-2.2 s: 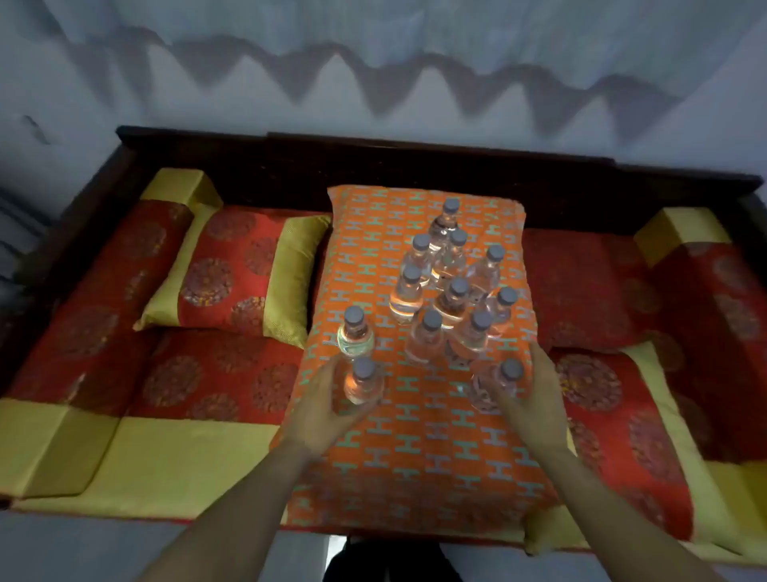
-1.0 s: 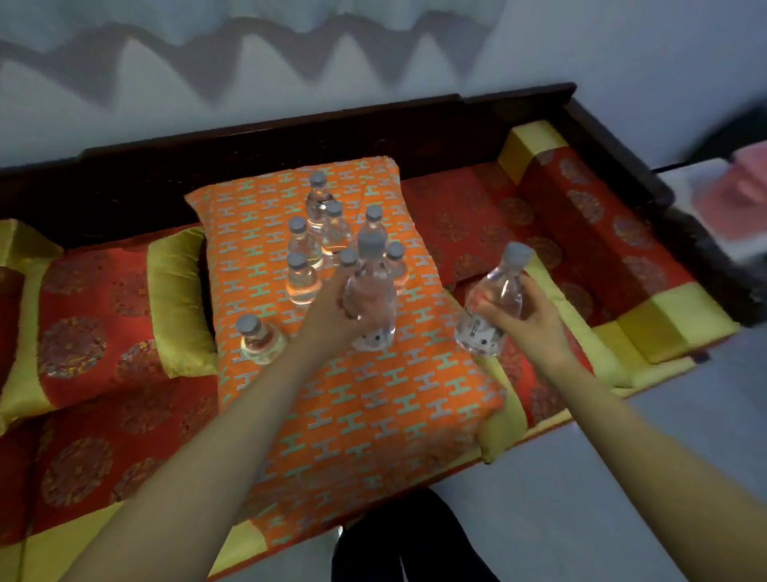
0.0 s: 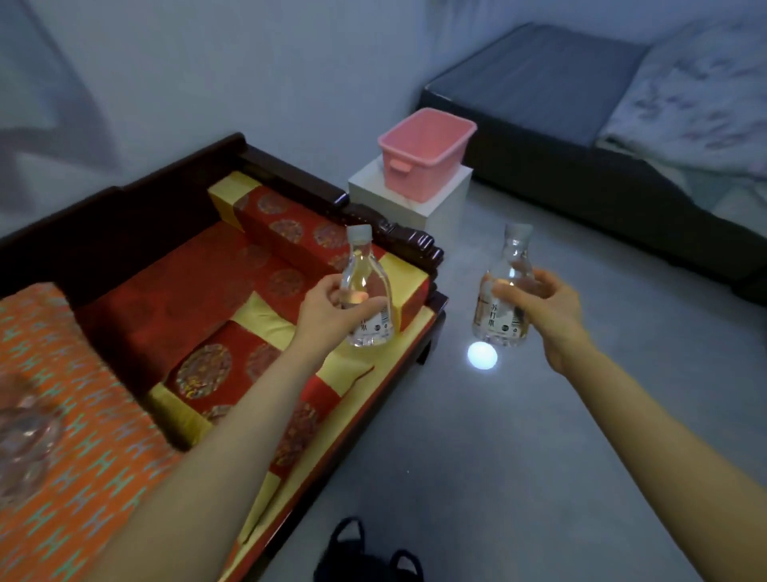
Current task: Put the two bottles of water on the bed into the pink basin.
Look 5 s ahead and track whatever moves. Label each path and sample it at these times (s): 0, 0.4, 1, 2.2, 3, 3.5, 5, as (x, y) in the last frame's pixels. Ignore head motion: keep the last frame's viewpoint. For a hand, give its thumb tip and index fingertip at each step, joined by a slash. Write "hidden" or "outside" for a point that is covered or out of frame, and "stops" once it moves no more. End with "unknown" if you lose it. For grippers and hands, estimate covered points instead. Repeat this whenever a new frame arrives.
clear water bottle with gray cap: (366, 290) (446, 226) (505, 138) (437, 97) (410, 150) (412, 157) (429, 110)
clear water bottle with gray cap: (506, 289) (553, 233) (611, 132) (477, 77) (428, 136) (427, 134) (436, 109)
left hand: (384, 302)/(362, 285) (464, 231)/(441, 221) (522, 141)/(495, 135) (448, 100)/(426, 99) (421, 149)/(404, 146) (425, 154)/(403, 151) (422, 106)/(407, 106)
right hand: (495, 286)/(512, 271) (545, 229)/(556, 218) (606, 128)/(613, 120) (475, 78)/(471, 73) (427, 142)/(424, 134) (427, 138)/(423, 129) (433, 105)/(423, 106)

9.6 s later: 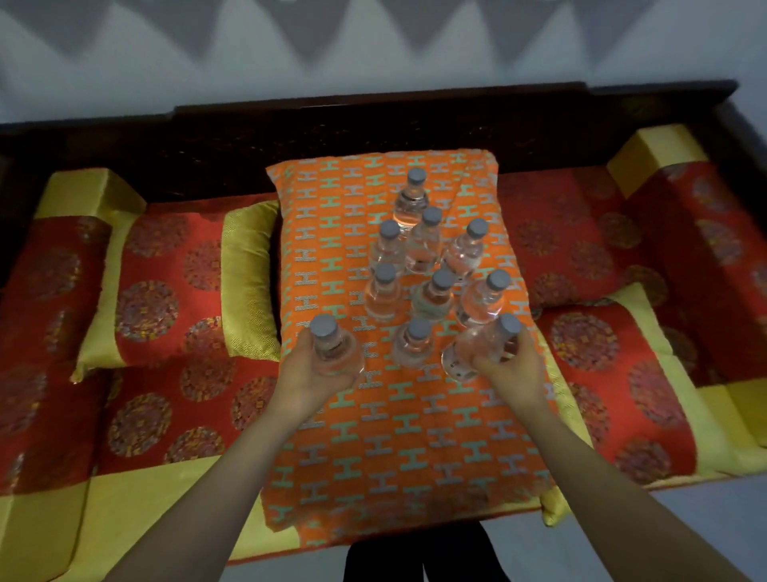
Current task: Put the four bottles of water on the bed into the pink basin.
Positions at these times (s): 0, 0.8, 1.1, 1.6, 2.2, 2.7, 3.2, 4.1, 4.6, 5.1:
clear water bottle with gray cap: (334, 348) (589, 347) outside outside outside outside outside outside outside outside
clear water bottle with gray cap: (482, 348) outside outside outside outside outside outside outside outside outside
left hand: (358, 375)/(334, 341) (660, 401)/(628, 343) outside outside outside outside outside outside outside outside
right hand: (471, 355)/(491, 327) outside outside outside outside outside outside outside outside outside

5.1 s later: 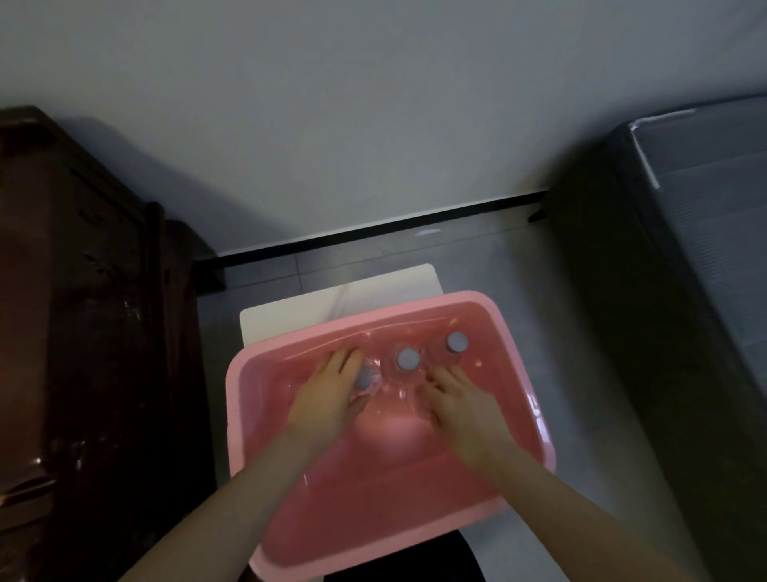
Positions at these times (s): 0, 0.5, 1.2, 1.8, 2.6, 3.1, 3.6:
clear water bottle with gray cap: (429, 396) (458, 393) stops
left hand: (367, 398)/(363, 355) (354, 398)/(371, 385) (394, 347)/(386, 312) unknown
right hand: (443, 423)/(428, 408) (481, 404)/(463, 388) (484, 338)/(481, 313) unknown

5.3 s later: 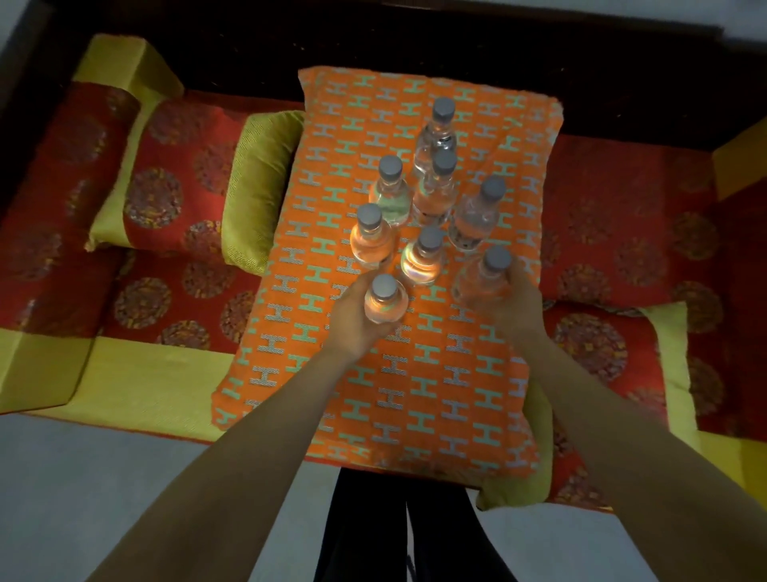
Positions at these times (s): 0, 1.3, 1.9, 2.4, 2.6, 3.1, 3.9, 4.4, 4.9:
clear water bottle with gray cap: (385, 300) outside outside outside outside outside outside outside outside
clear water bottle with gray cap: (483, 280) outside outside outside outside outside outside outside outside
left hand: (405, 321)/(385, 279) outside outside outside outside outside outside outside outside
right hand: (457, 297)/(483, 264) outside unknown

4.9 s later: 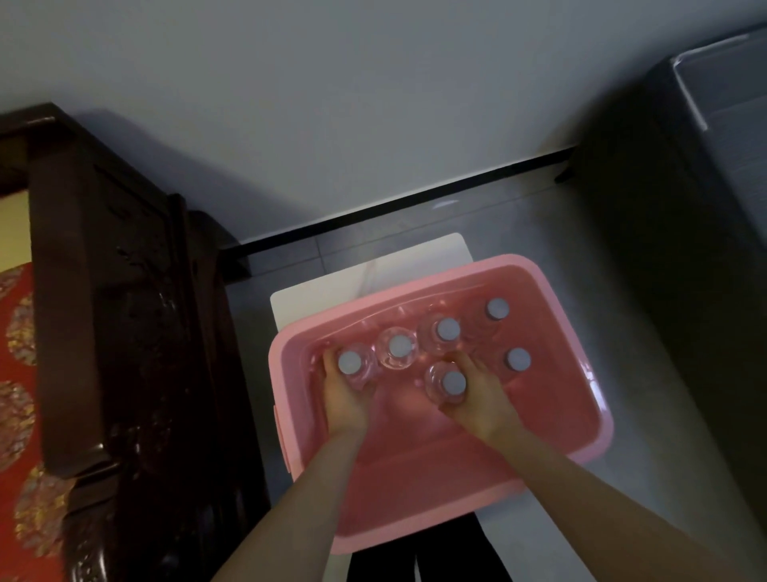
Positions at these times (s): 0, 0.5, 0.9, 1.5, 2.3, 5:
clear water bottle with gray cap: (355, 366) (362, 365) (366, 370) (333, 523) hidden hidden
clear water bottle with gray cap: (446, 383) (451, 375) (447, 377) (499, 551) hidden hidden
left hand: (384, 384)/(343, 347) (357, 374)/(360, 366) (361, 378)/(362, 366) outside unknown
right hand: (444, 407)/(441, 358) (480, 407)/(470, 389) (467, 396)/(459, 368) (295, 321)/(308, 225) unknown

